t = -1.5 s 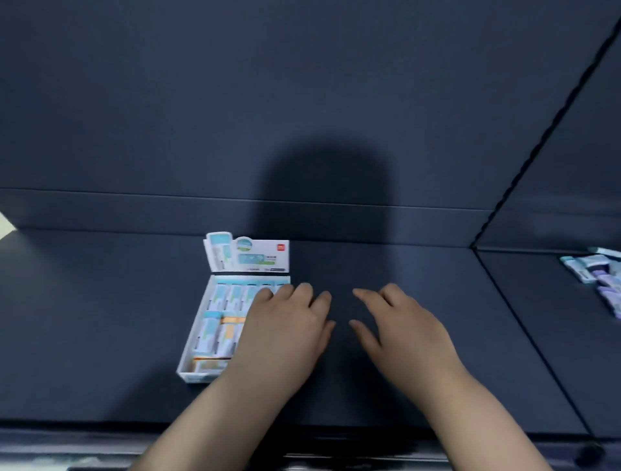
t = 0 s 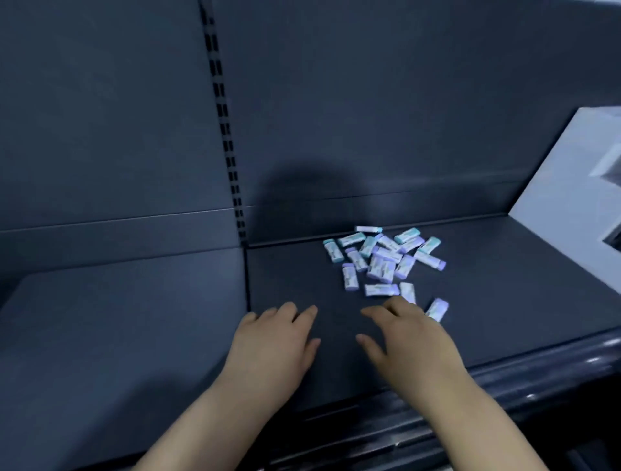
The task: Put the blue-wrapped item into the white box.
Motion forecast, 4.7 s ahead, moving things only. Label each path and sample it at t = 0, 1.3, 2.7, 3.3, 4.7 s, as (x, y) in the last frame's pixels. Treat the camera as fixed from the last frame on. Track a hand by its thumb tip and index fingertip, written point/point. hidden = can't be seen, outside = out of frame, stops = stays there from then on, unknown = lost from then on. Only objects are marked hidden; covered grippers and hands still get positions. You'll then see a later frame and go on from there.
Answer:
blue-wrapped eraser: (430, 246) (437, 237) (389, 283) (381, 293) (386, 297)
blue-wrapped eraser: (334, 251) (334, 251) (334, 251) (332, 250) (371, 279)
left hand: (325, 325)/(322, 283) (383, 279)/(362, 272) (395, 332)/(360, 311) (383, 316)/(357, 279) (387, 317)/(357, 276)
right hand: (353, 324)/(355, 290) (423, 258)/(423, 244) (376, 316)/(351, 277) (333, 262)/(325, 235) (376, 293)/(352, 267)

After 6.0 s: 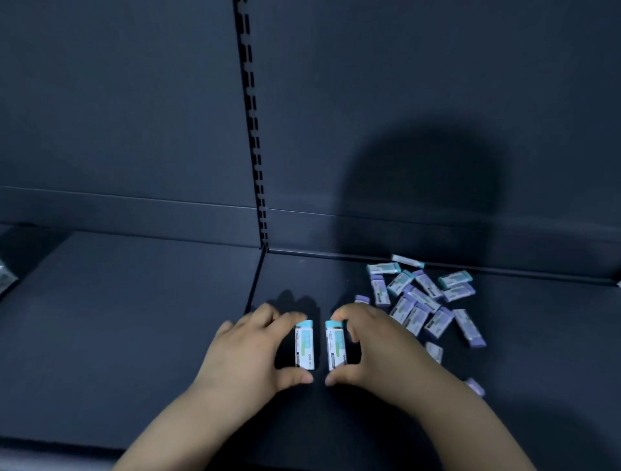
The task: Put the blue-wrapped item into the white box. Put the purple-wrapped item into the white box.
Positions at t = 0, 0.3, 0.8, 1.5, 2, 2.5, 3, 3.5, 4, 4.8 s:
blue-wrapped eraser: (305, 345) (166, 338) (31, 361) outside outside outside outside hidden hidden outside
blue-wrapped eraser: (336, 345) (215, 351) (113, 364) outside outside outside outside stops
left hand: (320, 367)/(314, 298) (192, 390)/(204, 316) (86, 412)/(102, 333) outside outside outside outside outside outside (69, 391)/(101, 346)
right hand: (317, 377)/(323, 317) (188, 383)/(217, 317) (80, 401)/(122, 329) outside outside outside outside outside outside (74, 411)/(126, 347)

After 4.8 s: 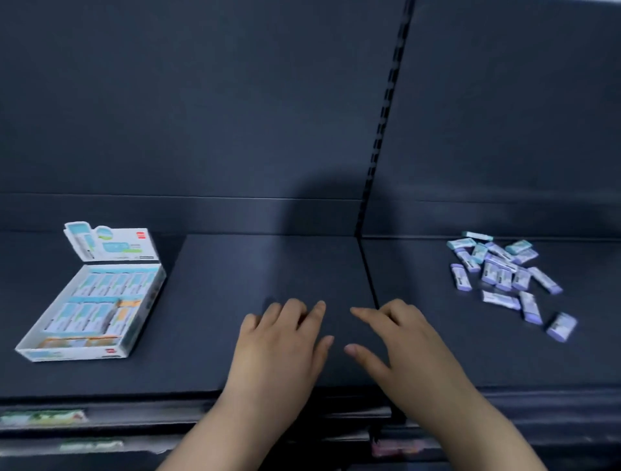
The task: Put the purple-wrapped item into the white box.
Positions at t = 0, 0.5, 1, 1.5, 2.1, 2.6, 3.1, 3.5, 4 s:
blue-wrapped eraser: (518, 247) (518, 247) (518, 247) (518, 247) (518, 247) (516, 248) (526, 240) (517, 273) (522, 273)
left hand: (326, 334)/(313, 308) (353, 338)/(341, 307) (457, 337)/(431, 312) (555, 304)/(519, 292) (487, 267)/(487, 239) (490, 259)/(473, 260) (481, 263)/(473, 249) (484, 262)/(477, 251) (481, 269)/(480, 238)
right hand: (340, 346)/(345, 303) (389, 356)/(399, 308) (495, 345)/(492, 298) (594, 288)/(576, 255) (523, 247)/(528, 234) (506, 248)/(528, 241) (514, 242)/(524, 237) (513, 284)/(507, 255) (518, 286)/(516, 259)

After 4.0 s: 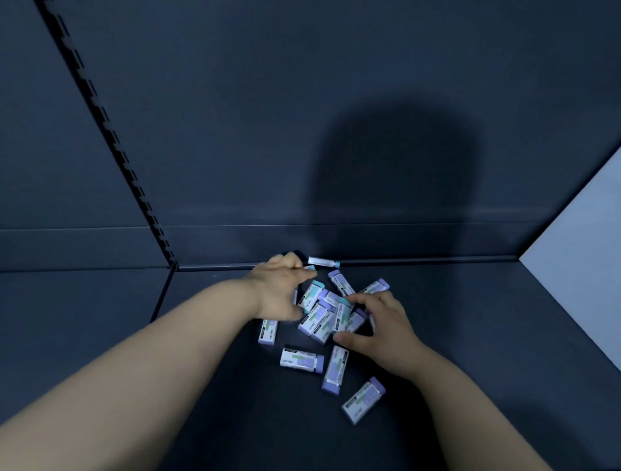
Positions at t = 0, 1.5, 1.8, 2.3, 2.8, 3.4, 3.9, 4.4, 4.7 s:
blue-wrapped eraser: (342, 317) (302, 415) (310, 406) (322, 414) (323, 411) (323, 413) (321, 412) (314, 411) (252, 408)
blue-wrapped eraser: (311, 295) (284, 406) (283, 394) (277, 410) (283, 407) (301, 420) (308, 417) (291, 413) (228, 412)
left hand: (305, 308)/(319, 265) (305, 420)/(307, 354) (306, 421)/(300, 355) (286, 443)/(280, 386) (296, 436)/(290, 359) (317, 467)/(302, 390) (330, 465)/(308, 389) (307, 460)/(289, 393) (229, 463)/(234, 382)
right hand: (332, 335)/(341, 297) (296, 456)/(295, 399) (296, 440)/(294, 373) (317, 451)/(313, 376) (310, 450)/(305, 368) (318, 445)/(306, 384) (316, 446)/(299, 374) (306, 439)/(297, 373) (236, 438)/(242, 370)

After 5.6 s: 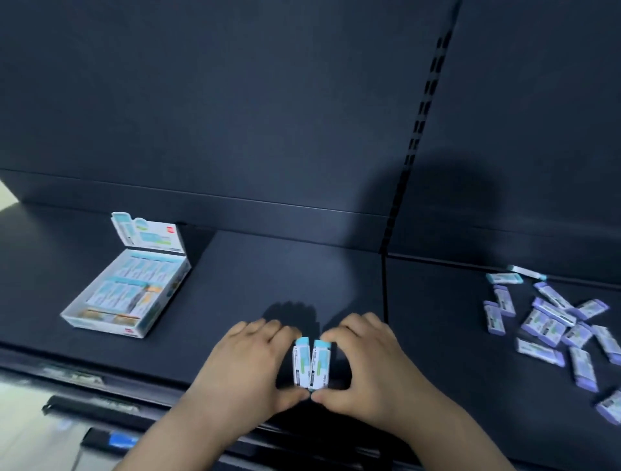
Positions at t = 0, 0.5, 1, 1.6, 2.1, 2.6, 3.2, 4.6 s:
blue-wrapped eraser: (320, 364) (172, 315) (149, 296) (157, 300) (158, 297) (163, 302) (163, 302) hidden
blue-wrapped eraser: (302, 362) (161, 309) (143, 297) (146, 300) (148, 298) (145, 299) (145, 299) hidden
left hand: (312, 401)/(300, 351) (146, 349)/(150, 298) (125, 314)/(151, 273) (113, 314)/(146, 294) (132, 307)/(155, 265) (95, 271)/(113, 279) (83, 266)/(104, 249) (417, 380)/(411, 353)
right hand: (305, 392)/(311, 338) (140, 338)/(166, 283) (118, 305)/(148, 260) (132, 302)/(159, 274) (139, 296)/(162, 263) (156, 298)/(165, 288) (140, 293)/(176, 272) (507, 382)/(510, 349)

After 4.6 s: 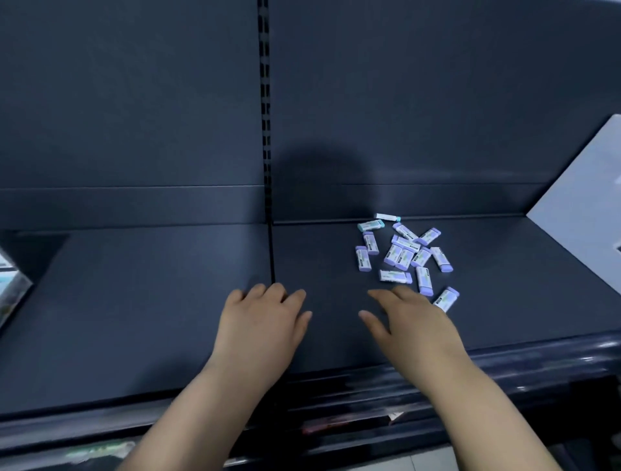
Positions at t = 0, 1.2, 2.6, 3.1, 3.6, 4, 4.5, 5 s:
blue-wrapped eraser: (371, 225) (393, 212) (398, 283) (389, 294) (383, 294) (334, 297) (250, 324) (112, 329)
blue-wrapped eraser: (387, 218) (396, 212) (416, 298) (405, 305) (403, 301) (367, 301) (298, 321) (199, 318)
left hand: (298, 324)/(292, 302) (373, 217)/(369, 211) (372, 278)/(347, 281) (367, 306)/(359, 280) (365, 309)/(365, 288) (320, 335)/(322, 306) (254, 347)/(258, 325) (138, 343)/(148, 325)
right hand: (361, 301)/(366, 277) (405, 215)/(399, 208) (407, 298)/(401, 299) (388, 313)/(399, 300) (393, 302)/(388, 289) (361, 309)/(356, 292) (300, 351)/(296, 324) (208, 328)/(202, 312)

